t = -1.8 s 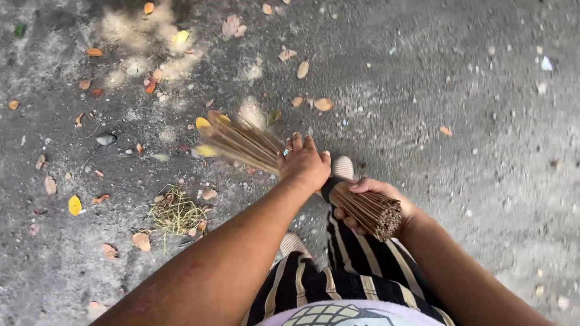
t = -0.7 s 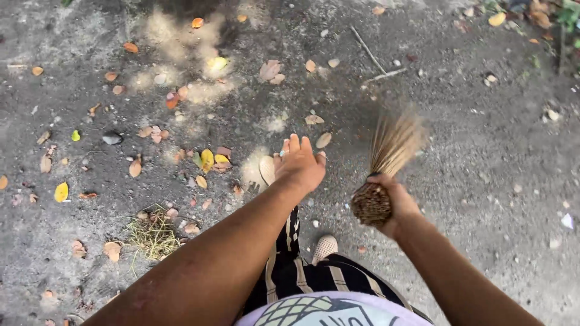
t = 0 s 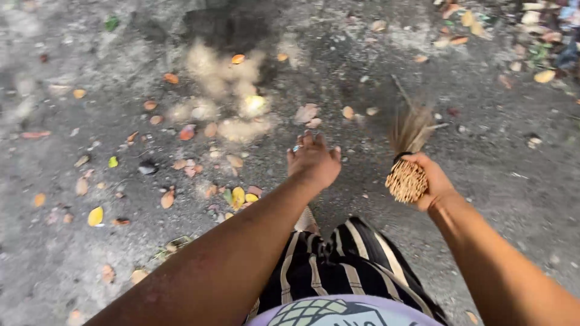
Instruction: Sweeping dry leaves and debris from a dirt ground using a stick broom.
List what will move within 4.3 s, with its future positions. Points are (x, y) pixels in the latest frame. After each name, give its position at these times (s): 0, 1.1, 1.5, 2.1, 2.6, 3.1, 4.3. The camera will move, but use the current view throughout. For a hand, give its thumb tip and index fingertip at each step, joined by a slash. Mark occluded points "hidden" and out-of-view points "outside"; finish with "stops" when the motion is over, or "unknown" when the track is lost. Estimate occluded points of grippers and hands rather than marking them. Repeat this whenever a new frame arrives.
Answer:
stick broom: (408, 154) outside outside outside outside outside outside
left hand: (336, 148)/(318, 133) outside outside outside outside outside outside
right hand: (405, 155)/(399, 160) outside outside outside outside outside outside

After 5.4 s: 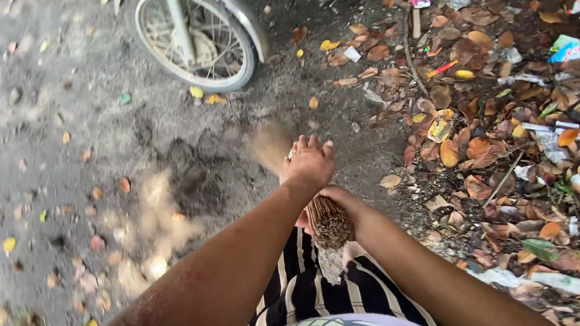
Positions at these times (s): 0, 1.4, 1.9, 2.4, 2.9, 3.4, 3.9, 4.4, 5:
stick broom: (313, 199) outside outside (287, 30) (186, 53) (98, 63) (73, 50) (37, 161) outside
left hand: (328, 142)/(310, 135) outside outside (244, 11)/(231, 23) (159, 62)/(155, 73) (74, 79)/(78, 92) (33, 75)/(44, 92) (3, 171)/(13, 190) outside
right hand: (311, 191)/(299, 203) outside outside/(354, 6) (287, 40)/(293, 49) (192, 50)/(199, 62) (80, 52)/(83, 63) (54, 29)/(56, 41) (32, 158)/(49, 161) outside

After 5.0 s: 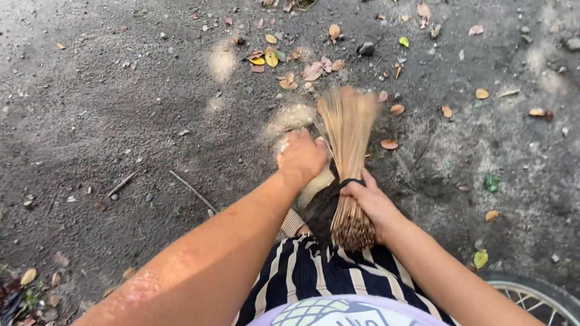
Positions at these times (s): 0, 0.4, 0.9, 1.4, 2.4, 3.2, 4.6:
stick broom: (350, 172) (349, 119) (326, 21) outside outside outside outside
clump of dry grass: (304, 4) (304, 4) (304, 4) (304, 4) (304, 4) outside outside
left hand: (320, 139)/(305, 135) (326, 57)/(313, 60) outside outside outside outside outside
right hand: (346, 188)/(352, 169) (362, 110)/(355, 121) (335, 7)/(325, 24) outside outside outside outside

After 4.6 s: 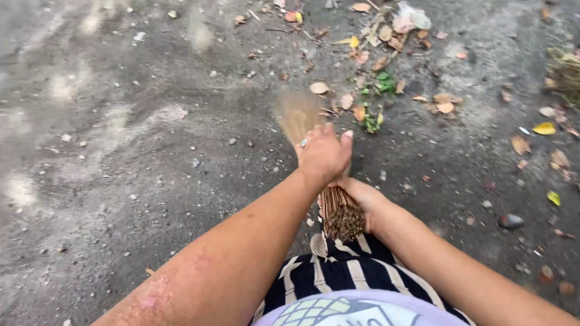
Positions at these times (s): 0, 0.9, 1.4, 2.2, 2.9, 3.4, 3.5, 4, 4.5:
stick broom: (328, 186) (314, 21) (360, 1) outside outside outside outside outside outside
left hand: (348, 133)/(329, 127) outside outside outside outside outside outside outside outside
right hand: (330, 180)/(321, 189) outside/(305, 14) (321, 10)/(345, 25) outside outside outside outside outside outside

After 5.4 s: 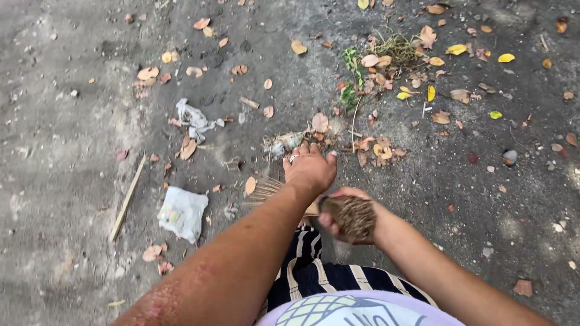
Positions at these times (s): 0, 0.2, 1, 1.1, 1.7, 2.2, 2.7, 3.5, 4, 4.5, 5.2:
stick broom: (319, 206) (381, 144) (459, 116) (476, 98) (473, 125) (506, 55) (452, 135) (314, 209) (178, 309) (161, 210) (70, 316)
white plastic bag: (183, 214) (183, 214) (183, 214) (183, 214) (183, 214) (183, 214) (183, 214) (183, 214) (106, 308) (149, 170) hidden
small crumpled plastic wad: (286, 142) (286, 142) (286, 142) (286, 142) (286, 142) (286, 142) (286, 142) (301, 173) (350, 101) stops
left hand: (331, 154)/(312, 142) (328, 103)/(311, 94) (446, 37)/(417, 32) (449, 43)/(419, 42) (478, 44)/(442, 44) (468, 52)/(435, 56) (431, 84)/(401, 90) (260, 207)/(243, 208) (151, 303)/(120, 314) (38, 319)/outside outside
right hand: (335, 194)/(328, 206) (381, 148)/(374, 155) (470, 107)/(459, 116) (482, 99)/(473, 111) (487, 109)/(482, 124) (498, 83)/(491, 91) (461, 128)/(456, 138) (322, 193)/(318, 200) (178, 308)/(183, 325) (153, 223)/(158, 226) (73, 296)/(79, 306)

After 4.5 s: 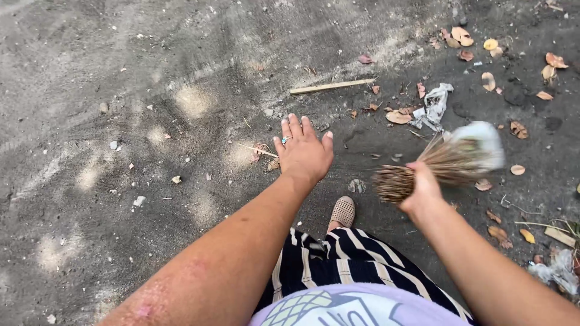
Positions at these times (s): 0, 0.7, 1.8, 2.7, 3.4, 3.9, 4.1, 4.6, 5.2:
stick broom: (426, 169) (296, 130) (511, 33) outside outside outside outside outside outside
white plastic bag: (478, 147) hidden outside stops
twisted white plastic scrap: (433, 107) (433, 107) (530, 7) outside (558, 114) stops
left hand: (328, 134)/(302, 116) (254, 60)/(240, 51) outside outside outside outside outside outside outside
right hand: (409, 168)/(401, 169) (315, 126)/(306, 132) (485, 37)/(494, 46) outside outside outside outside outside outside

